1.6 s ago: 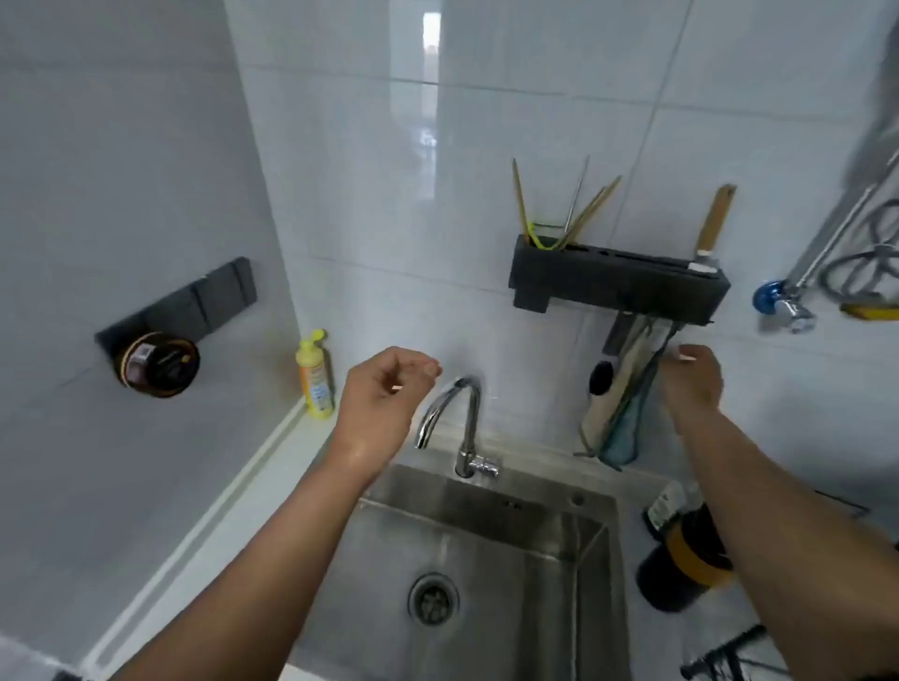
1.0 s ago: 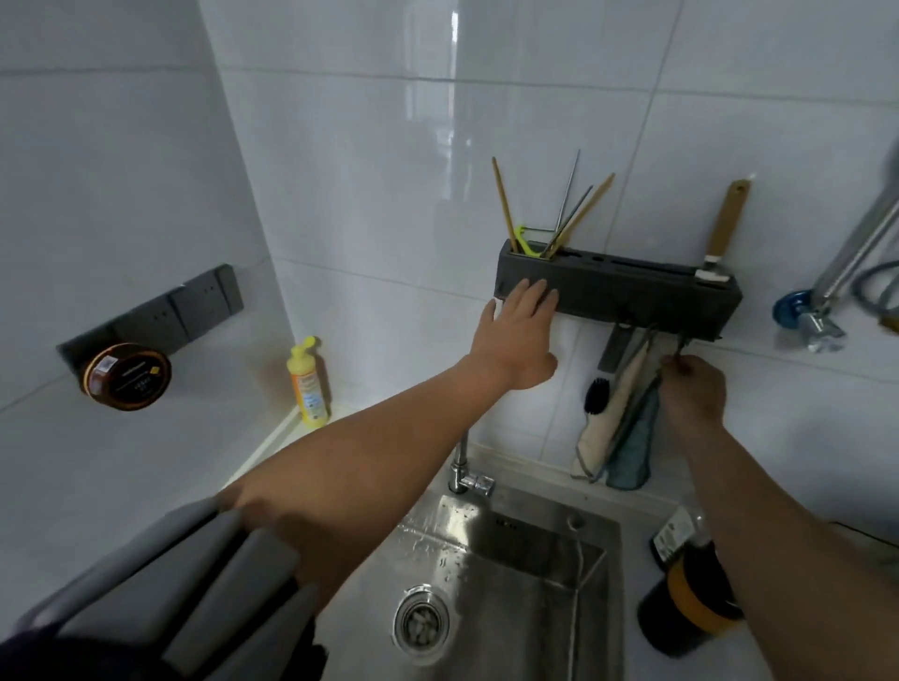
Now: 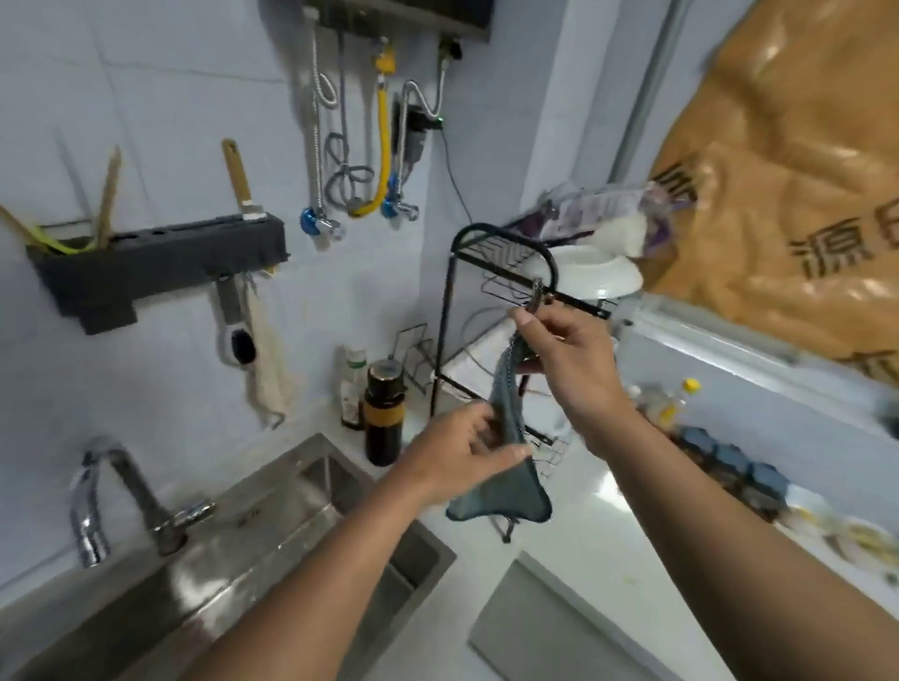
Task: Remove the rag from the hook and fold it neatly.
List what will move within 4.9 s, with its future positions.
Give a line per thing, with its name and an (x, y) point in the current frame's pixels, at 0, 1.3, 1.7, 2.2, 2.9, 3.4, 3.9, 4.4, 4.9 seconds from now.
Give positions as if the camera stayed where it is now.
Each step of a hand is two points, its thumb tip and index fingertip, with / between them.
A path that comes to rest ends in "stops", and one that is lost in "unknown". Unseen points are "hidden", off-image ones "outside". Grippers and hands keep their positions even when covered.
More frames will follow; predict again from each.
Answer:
blue-green textured rag: (508, 447) outside outside outside outside outside outside outside outside
left hand: (532, 451)/(509, 432) outside outside outside outside outside outside outside outside
right hand: (517, 312)/(519, 344) outside outside outside outside outside outside outside outside

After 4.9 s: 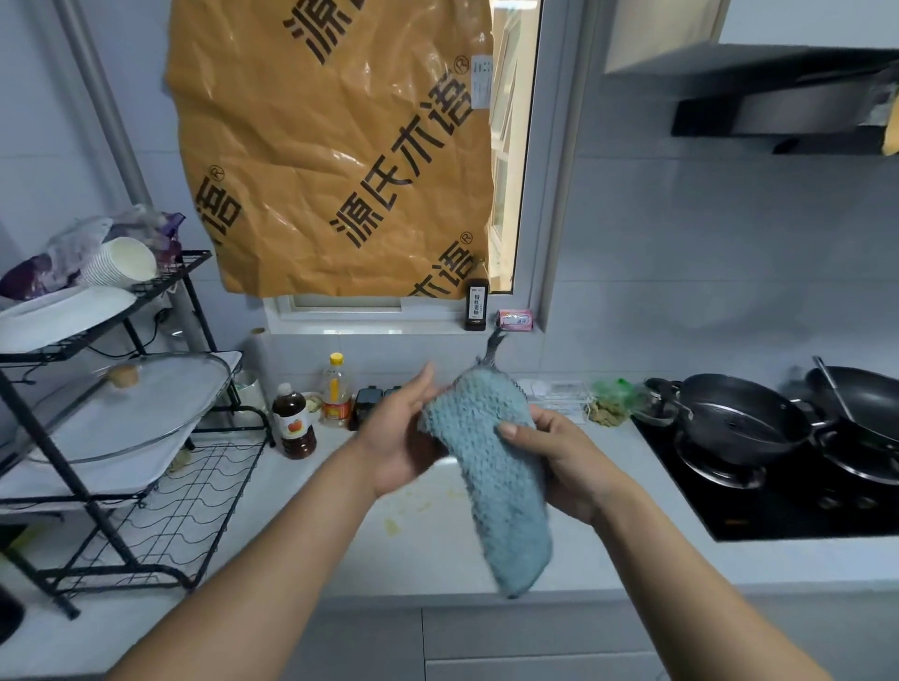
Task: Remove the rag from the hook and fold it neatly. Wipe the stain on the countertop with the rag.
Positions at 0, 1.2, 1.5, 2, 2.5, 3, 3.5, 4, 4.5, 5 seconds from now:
blue-green textured rag: (494, 470) (496, 530) (487, 552) (519, 593) (647, 575) (659, 517) (648, 452) (614, 446) (624, 460) (625, 487)
left hand: (444, 367)/(490, 400) (468, 507)/(457, 509) (467, 507)/(479, 513) (482, 595)/(502, 577) (615, 569)/(638, 542) (643, 517)/(637, 495) (616, 479)/(613, 476) (596, 569)/(610, 595) (600, 585)/(620, 605) (601, 586)/(622, 604)
right hand: (493, 436)/(479, 430) (529, 512)/(519, 507) (503, 511)/(501, 523) (552, 600)/(547, 582) (650, 568)/(645, 549) (671, 515)/(653, 500) (650, 446)/(646, 445) (632, 457)/(625, 447) (642, 474)/(626, 460) (643, 487)/(622, 478)

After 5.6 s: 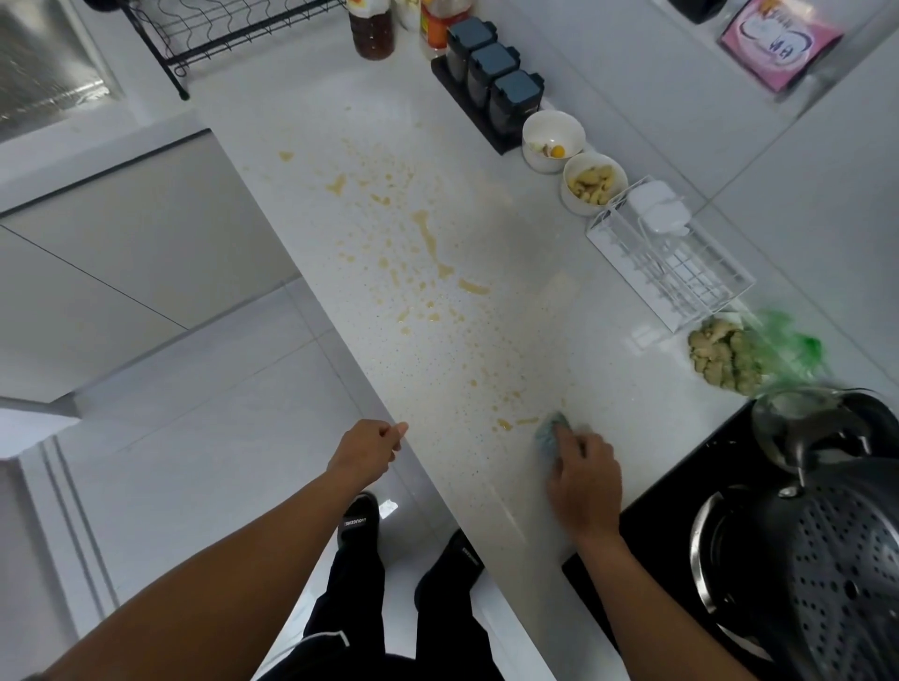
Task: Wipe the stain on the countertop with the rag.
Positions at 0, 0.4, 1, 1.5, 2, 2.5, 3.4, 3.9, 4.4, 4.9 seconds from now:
blue-green textured rag: (552, 435) (527, 449) (505, 475) (675, 366) (617, 367) (592, 380) (539, 414) (523, 432) (500, 446) (474, 456)
left hand: (403, 422)/(399, 450) (403, 422)/(399, 451) (403, 422)/(399, 451) (388, 387)/(376, 406) (388, 389)/(376, 409) stops
right hand: (567, 460)/(564, 430) (536, 476)/(536, 440) (522, 508)/(509, 469) (662, 384)/(689, 376) (614, 394)/(624, 366) (593, 405)/(598, 376) (560, 436)/(553, 411) (542, 451)/(536, 425) (519, 467)/(513, 435) (495, 474)/(487, 443)

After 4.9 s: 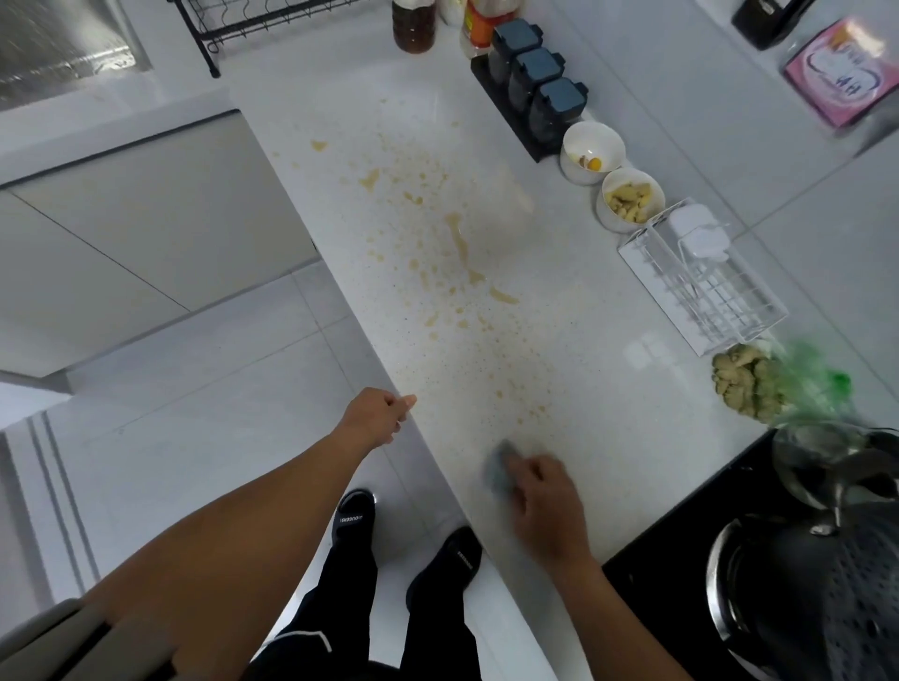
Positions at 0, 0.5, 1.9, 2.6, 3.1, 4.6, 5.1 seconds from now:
blue-green textured rag: (499, 468) (590, 436) (618, 378) (577, 391) (561, 404) (492, 453) (502, 435)
left hand: (412, 395)/(403, 420) (407, 371)/(393, 407) (404, 372)/(391, 402) (424, 413)/(380, 327) (423, 415)/(379, 327) (417, 407)/(380, 327) (383, 356)/(351, 279)
right hand: (520, 488)/(512, 455) (598, 471)/(601, 437) (623, 398)/(630, 373) (589, 417)/(590, 386) (574, 428)/(573, 397) (496, 485)/(504, 453) (507, 464)/(513, 434)

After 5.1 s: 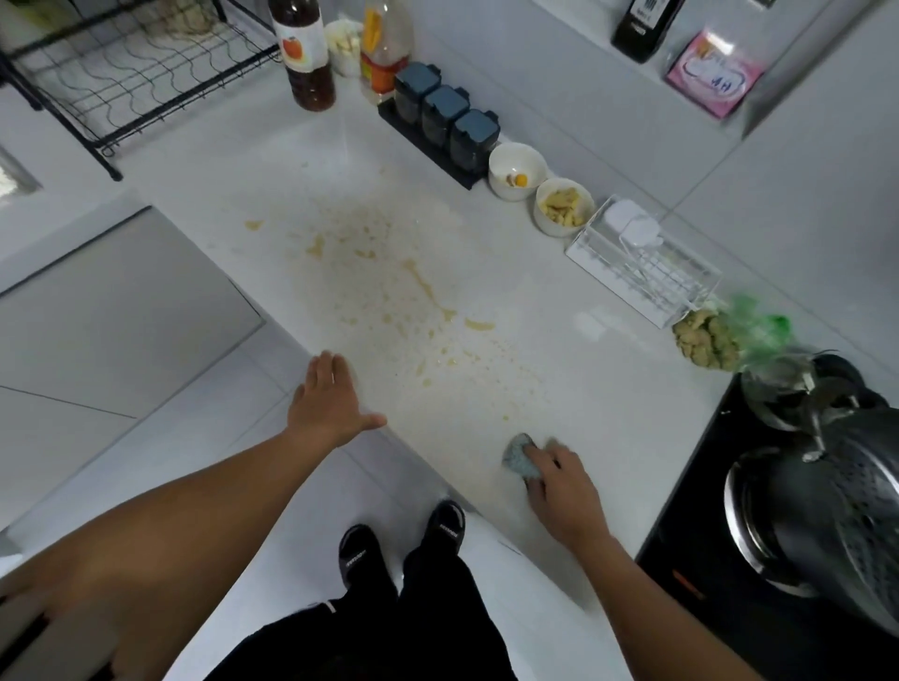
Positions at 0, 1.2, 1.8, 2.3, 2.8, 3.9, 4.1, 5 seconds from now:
blue-green textured rag: (520, 455) (567, 337) (563, 353) (547, 371) (553, 373) (486, 424) (489, 435) (573, 349)
left hand: (388, 418)/(332, 352) (382, 420)/(330, 348) (384, 421)/(330, 350) (384, 420)/(331, 350) (383, 420)/(330, 349) (388, 415)/(332, 347) (386, 412)/(331, 348) (347, 369)/(296, 303)
right hand: (534, 481)/(530, 451) (580, 356)/(580, 335) (566, 375)/(573, 349) (555, 390)/(559, 366) (558, 396)/(564, 373) (502, 447)/(498, 419) (501, 464)/(502, 434) (580, 369)/(585, 350)

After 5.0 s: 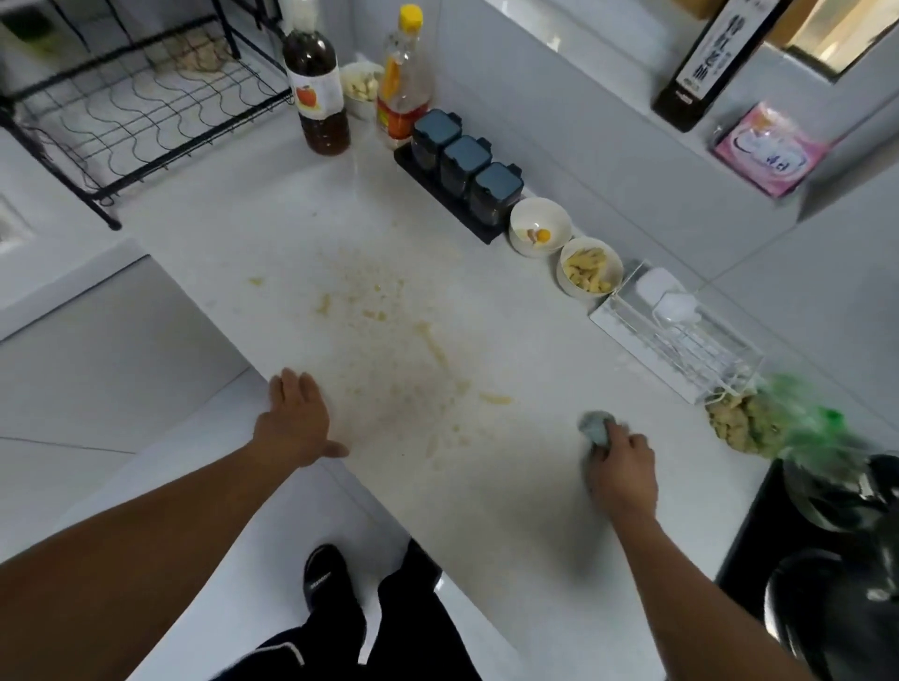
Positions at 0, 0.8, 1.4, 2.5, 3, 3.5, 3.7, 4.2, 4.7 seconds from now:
blue-green textured rag: (596, 428) (583, 378) (575, 395) (552, 421) (539, 436) (527, 440) (503, 455) (490, 465) (435, 508)
right hand: (604, 453)/(608, 430) (602, 401)/(600, 376) (586, 416)/(589, 394) (562, 443)/(566, 420) (549, 460)/(555, 436) (540, 464)/(543, 439) (522, 478)/(519, 451) (506, 493)/(505, 462) (457, 538)/(447, 505)

